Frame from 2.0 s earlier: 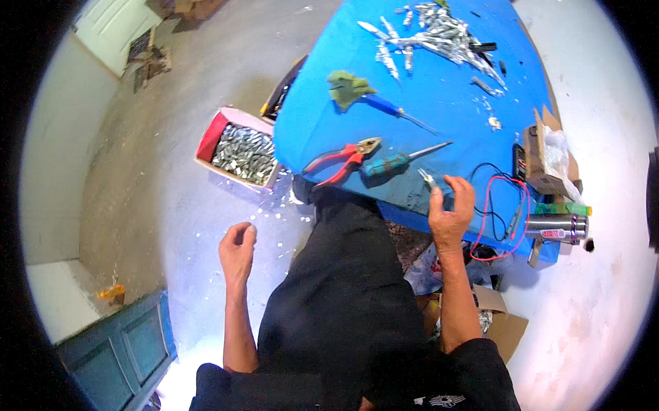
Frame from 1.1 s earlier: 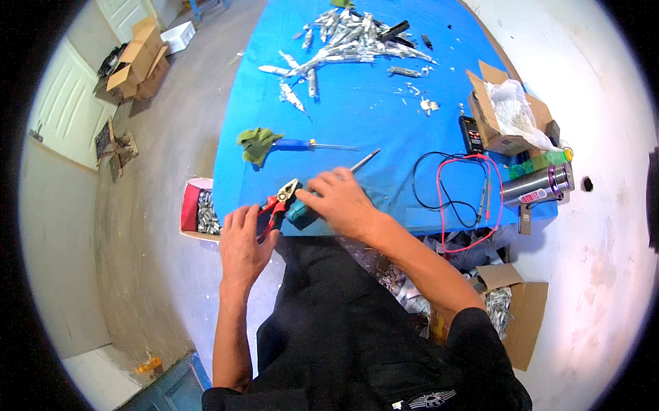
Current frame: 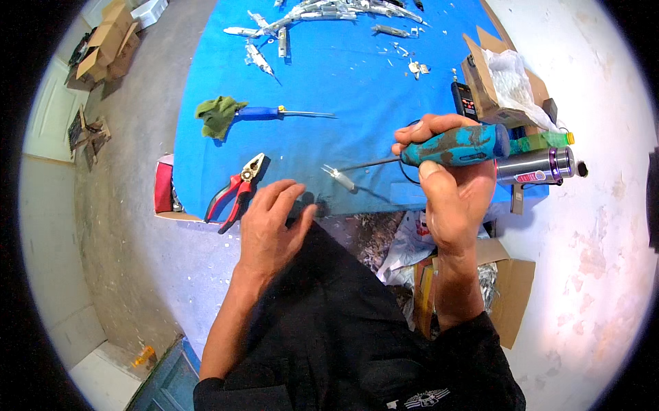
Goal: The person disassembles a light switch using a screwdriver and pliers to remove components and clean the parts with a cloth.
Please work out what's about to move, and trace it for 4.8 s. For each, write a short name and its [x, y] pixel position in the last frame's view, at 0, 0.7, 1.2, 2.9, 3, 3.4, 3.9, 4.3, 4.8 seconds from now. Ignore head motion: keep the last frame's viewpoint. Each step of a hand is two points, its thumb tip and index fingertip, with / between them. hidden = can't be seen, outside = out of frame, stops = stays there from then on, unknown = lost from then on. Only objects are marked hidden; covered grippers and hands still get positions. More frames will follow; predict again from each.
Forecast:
red-handled pliers: [242, 182] [242, 182] [242, 182] [242, 182] [242, 182] [242, 182] [242, 182] [243, 180] [201, 135]
teal-handled screwdriver: [438, 150] [217, 189] [226, 179] [311, 140] [313, 140] [316, 143] [326, 152] [335, 137] [332, 142]
short silver component with prongs: [341, 179] [343, 179] [341, 181] [340, 184] [342, 185] [417, 205] stops
left hand: [307, 209]/[301, 184] [241, 209]/[219, 176] [255, 192]/[228, 161] [327, 167]/[315, 141] [330, 168]/[318, 141] [336, 166]/[318, 148] [282, 192]/[260, 159] [239, 213]/[218, 189] [192, 225]/[174, 150]
right hand: [420, 166]/[428, 123] [341, 191]/[344, 162] [339, 186]/[341, 171] [339, 187]/[340, 174] [339, 187]/[340, 175] [356, 171]/[354, 126] [278, 150]/[297, 137] [284, 132]/[301, 129] [281, 137]/[304, 141]

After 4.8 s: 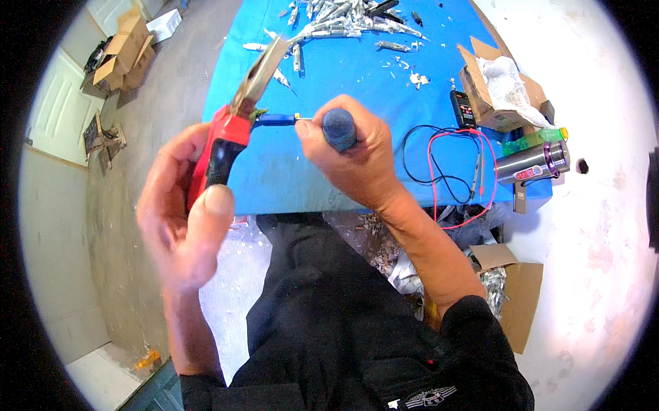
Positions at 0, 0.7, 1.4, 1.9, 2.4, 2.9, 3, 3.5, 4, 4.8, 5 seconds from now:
red-handled pliers: [233, 125] [301, 144] [229, 104] [249, 180] [244, 166] [242, 165] [240, 165] [240, 164] [243, 160] stops
teal-handled screwdriver: [340, 130] [335, 143] [335, 148] [495, 165] [362, 147] [352, 144] [346, 148] [346, 132] stops
short silver component with prongs: [420, 200] [420, 200] [420, 200] [420, 200] [420, 200] [420, 200] [420, 200] [420, 201] [390, 201] [325, 215] [315, 217]
left hand: [225, 188]/[211, 135] [279, 195]/[269, 128] [206, 169]/[177, 91] [248, 203]/[233, 178] [242, 186]/[228, 165] [239, 183]/[225, 165] [239, 181]/[225, 164] [238, 179]/[225, 162] [241, 177]/[227, 162] [247, 176]/[231, 163] [249, 175]/[232, 163]
right hand: [298, 130]/[317, 134] [297, 147]/[302, 124] [300, 145]/[324, 137] [533, 141]/[513, 147] [385, 120]/[363, 139] [366, 122]/[361, 140] [366, 130]/[366, 141] [416, 208]/[424, 195] [389, 212]/[390, 197] [331, 229]/[327, 206] [322, 229]/[320, 207]

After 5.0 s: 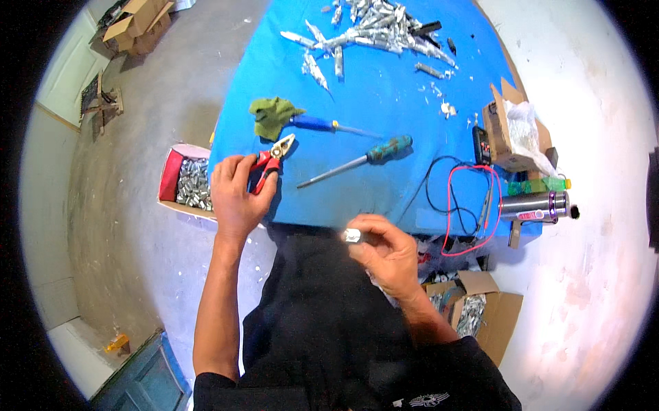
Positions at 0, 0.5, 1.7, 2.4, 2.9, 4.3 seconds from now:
short silver component with prongs: [352, 236] [262, 158] hidden hidden hidden hidden
long silver-white component: [315, 71] [315, 71] [320, 74] [337, 176] [338, 239] [357, 251]
left hand: [270, 175]/[254, 159] [269, 179]/[257, 165] [269, 180]/[254, 162] [304, 205]/[276, 168] [311, 241]/[311, 225] [240, 207]/[245, 194]
right hand: [351, 247]/[351, 225] [261, 175]/[264, 162] [326, 89]/[332, 87] [353, 208]/[352, 195] [351, 260]/[339, 239] [360, 269]/[346, 263]

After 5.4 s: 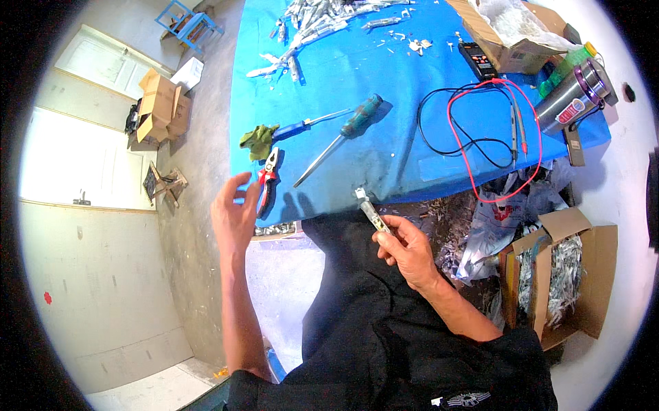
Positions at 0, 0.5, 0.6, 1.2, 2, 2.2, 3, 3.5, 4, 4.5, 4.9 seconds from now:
long silver-white component: [373, 215] [351, 217] [349, 215] [345, 201] [340, 206] [336, 202] [355, 222] [346, 202] [361, 213] [363, 218] [366, 212]
green cloth: [258, 140] [258, 141] [247, 138] [360, 208] [354, 209] [354, 203] [344, 198] [353, 217] [345, 187] [359, 200] [348, 190]
left hand: [254, 185]/[248, 175] [249, 150]/[247, 139] [241, 152]/[238, 143] [351, 222]/[346, 211] [352, 226]/[345, 217] [348, 217]/[340, 211] [338, 209]/[330, 202] [344, 229]/[340, 221] [342, 198]/[332, 189] [353, 212]/[347, 203] [346, 211]/[339, 202]
right hand: [379, 236]/[377, 222] [361, 237]/[356, 221] [359, 238]/[354, 222] [359, 234]/[355, 226] [363, 234]/[360, 216] [368, 235]/[361, 216] [363, 234]/[362, 217] [368, 223]/[361, 229] [373, 218]/[363, 224] [374, 220]/[367, 227] [375, 218]/[364, 222]

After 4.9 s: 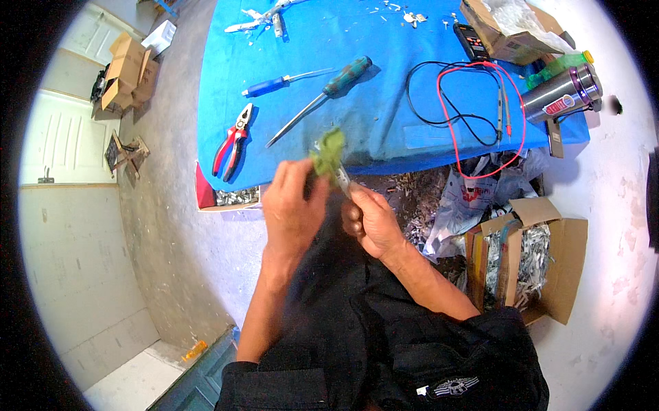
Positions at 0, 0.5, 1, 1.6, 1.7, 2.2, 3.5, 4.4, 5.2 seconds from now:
teal-handled screwdriver: [340, 82] [340, 82] [340, 82] [340, 82] [340, 82] [340, 82] [340, 82] [350, 73] [192, 197]
long silver-white component: [343, 179] [338, 180] [327, 163] [327, 164] [340, 183] [327, 166] [356, 162] [341, 172] [340, 169]
green cloth: [328, 152] [339, 158] [345, 170] [346, 170] [341, 162] [343, 175] [215, 105] [226, 98] [226, 98]
left hand: [324, 176]/[317, 164] [323, 164]/[315, 156] [332, 184]/[328, 173] [331, 183]/[326, 174] [325, 171]/[319, 162] [331, 189]/[325, 178] [210, 118]/[203, 109] [345, 93]/[336, 75] [182, 202]/[146, 177]
right hand: [352, 185]/[341, 189] [347, 188]/[339, 198] [351, 187]/[342, 198] [352, 188]/[349, 203] [352, 188]/[345, 202] [356, 187]/[339, 203] [370, 180]/[361, 188] [348, 187]/[343, 195] [346, 184]/[339, 190]

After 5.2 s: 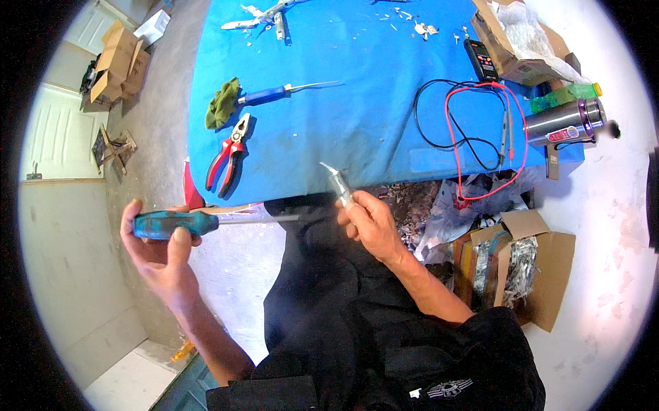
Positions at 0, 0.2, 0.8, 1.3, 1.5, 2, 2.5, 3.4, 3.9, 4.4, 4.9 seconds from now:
teal-handled screwdriver: [191, 223] [202, 238] [218, 253] [202, 266] [201, 268] [213, 268] [221, 267] [239, 268] [241, 269] [235, 260] [240, 271]
long silver-white component: [342, 187] [338, 188] [340, 192] [358, 170] [338, 178] [323, 198] [321, 199] [318, 192] stops
left hand: [180, 226]/[138, 196] [194, 245]/[162, 230] [221, 265]/[184, 248] [200, 279]/[167, 263] [199, 281]/[166, 267] [215, 283]/[182, 272] [224, 283]/[196, 273] [245, 278]/[235, 256] [245, 283]/[237, 261] [239, 272]/[233, 253] [244, 283]/[235, 263]
right hand: [347, 203]/[339, 208] [341, 208]/[342, 205] [338, 210]/[345, 202] [371, 183]/[350, 181] [346, 199]/[338, 195] [326, 215]/[334, 204] [327, 215]/[336, 203] [321, 210]/[337, 208] stops

